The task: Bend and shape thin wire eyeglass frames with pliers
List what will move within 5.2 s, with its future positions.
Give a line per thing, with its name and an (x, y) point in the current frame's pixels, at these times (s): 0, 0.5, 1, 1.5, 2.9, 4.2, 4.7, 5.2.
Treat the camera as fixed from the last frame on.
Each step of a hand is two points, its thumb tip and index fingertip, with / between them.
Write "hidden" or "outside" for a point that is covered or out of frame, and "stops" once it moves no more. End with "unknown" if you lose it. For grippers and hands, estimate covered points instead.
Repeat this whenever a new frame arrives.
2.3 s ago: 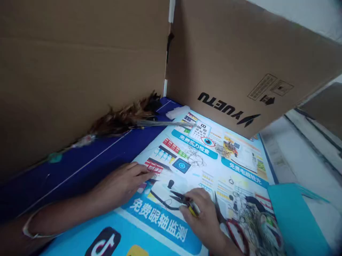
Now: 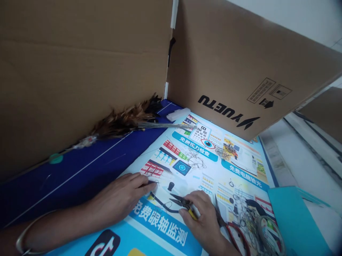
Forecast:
left hand: (138, 191)/(157, 187) (138, 181)/(154, 177) (139, 181)/(153, 178) (138, 180)/(150, 177) (138, 192)/(152, 194) (134, 180)/(152, 176) (136, 182)/(154, 178) (141, 184)/(159, 179)

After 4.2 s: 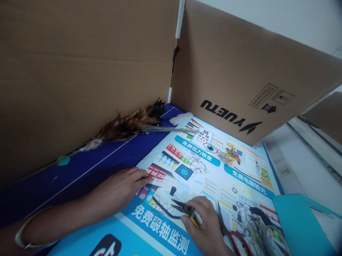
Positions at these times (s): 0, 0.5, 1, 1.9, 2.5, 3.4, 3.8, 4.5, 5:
yellow-handled pliers: (188, 210) (188, 210) (188, 210) (188, 211) (181, 224) (184, 203) (213, 184) (215, 182) (225, 183)
small tangle of thin wire pieces: hidden hidden hidden (158, 198) (161, 202) (174, 187) (176, 191) (186, 195) (186, 195)
left hand: (137, 184)/(154, 180) (138, 186)/(157, 182) (143, 188)/(161, 183) (148, 181)/(161, 177) (147, 213)/(165, 179) (172, 193)/(183, 183) (172, 200)/(186, 186) (154, 200)/(153, 204) (178, 193)/(181, 196)
right hand: (186, 216)/(186, 207) (186, 215)/(186, 206) (186, 216)/(187, 208) (186, 216)/(187, 208) (179, 232)/(179, 220) (182, 210)/(182, 198) (211, 187)/(208, 181) (214, 187)/(210, 181) (225, 185)/(218, 180)

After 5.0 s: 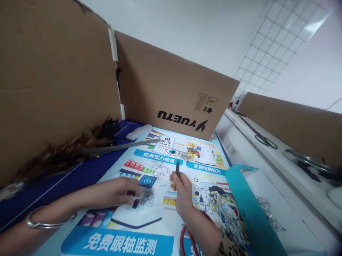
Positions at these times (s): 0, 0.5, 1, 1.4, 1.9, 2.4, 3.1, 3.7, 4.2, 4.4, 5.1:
yellow-handled pliers: (177, 174) (177, 173) (176, 174) (175, 176) (171, 178) (169, 181) (174, 180) (171, 189) (168, 190) (167, 191) (163, 195)
thin wire eyeglass frame: hidden (154, 158) (156, 156) (150, 168) (156, 181) (153, 187) (153, 185) (149, 196) (147, 199) stops
left hand: (134, 198)/(138, 200) (156, 155)/(151, 158) (156, 154)/(152, 157) (149, 164)/(146, 170) (152, 178)/(148, 183) (148, 178)/(145, 185) (144, 179)/(145, 186) (138, 189)/(142, 192) (139, 189)/(138, 199) (139, 188)/(140, 196) (141, 198)/(140, 196)
right hand: (176, 174)/(173, 173) (176, 174)/(172, 175) (173, 176)/(170, 177) (169, 180)/(171, 181) (164, 185)/(167, 180) (162, 189)/(163, 185) (167, 183)/(168, 183) (164, 193)/(166, 192) (161, 196)/(163, 194) (160, 197)/(161, 194) (154, 202)/(156, 200)

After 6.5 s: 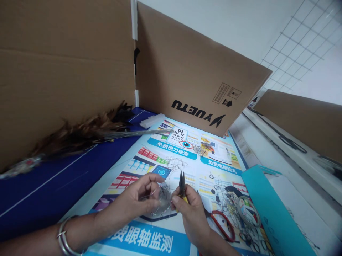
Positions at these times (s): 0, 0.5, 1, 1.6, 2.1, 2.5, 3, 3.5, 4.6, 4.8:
yellow-handled pliers: (182, 191) (182, 191) (183, 192) (186, 188) (192, 189) (202, 177) (199, 179) stops
thin wire eyeglass frame: (166, 192) (164, 190) (165, 191) (167, 190) (176, 188) (186, 179) (183, 182) (182, 182) (180, 184) (180, 181)
left hand: (161, 199)/(162, 182) (156, 182)/(159, 186) (156, 184)/(158, 185) (160, 182)/(158, 179) (174, 176)/(170, 170) (179, 171)/(180, 166) (174, 175)/(177, 173) (175, 176)/(177, 174) (175, 181)/(173, 182) (175, 177)/(173, 178)
right hand: (174, 198)/(175, 195) (174, 197)/(175, 194) (174, 197)/(175, 195) (177, 193)/(178, 191) (181, 195)/(182, 192) (193, 180)/(194, 181) (192, 181)/(192, 181) (192, 181)/(192, 182) (188, 188)/(189, 184) (191, 185)/(190, 183)

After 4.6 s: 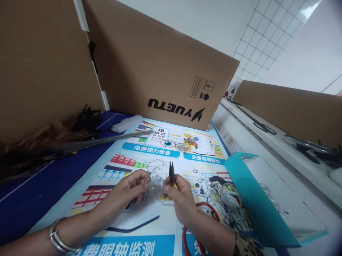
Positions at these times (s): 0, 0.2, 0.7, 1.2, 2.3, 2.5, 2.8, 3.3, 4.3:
yellow-handled pliers: (172, 179) (174, 178) (174, 184) (172, 192) stops
thin wire eyeglass frame: (156, 186) (156, 182) (150, 180) (155, 182) (156, 184) (150, 178) (146, 165) (134, 170) (153, 143)
left hand: (150, 183)/(148, 185) (149, 179)/(148, 180) (146, 175)/(144, 179) (147, 175)/(146, 182) (149, 181)/(143, 184) (144, 177)/(136, 182) (139, 170)/(128, 176) (116, 175)/(110, 182) (145, 145)/(146, 145)
right hand: (165, 188)/(166, 183) (167, 184)/(167, 182) (170, 189)/(174, 184) (168, 184)/(165, 186) (162, 185)/(162, 184) (159, 179)/(160, 175) (160, 165)/(153, 157) (151, 171)/(145, 164) (167, 141)/(161, 140)

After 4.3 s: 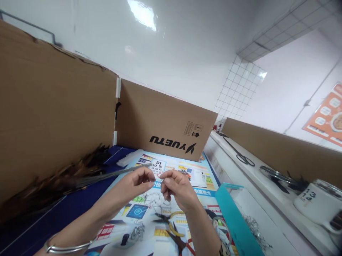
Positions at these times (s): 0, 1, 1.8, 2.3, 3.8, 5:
thin wire eyeglass frame: (158, 180) (155, 187) (156, 191) (155, 196) (154, 184) (157, 183)
left hand: (154, 182)/(153, 181) (154, 181)/(150, 189) (153, 186)/(150, 194) (153, 186)/(147, 196) (152, 178)/(149, 186) (148, 186)/(144, 192)
right hand: (166, 179)/(162, 177) (150, 205)/(154, 185) (161, 186)/(157, 197) (160, 187)/(155, 198) (158, 188)/(156, 185) (165, 183)/(163, 182)

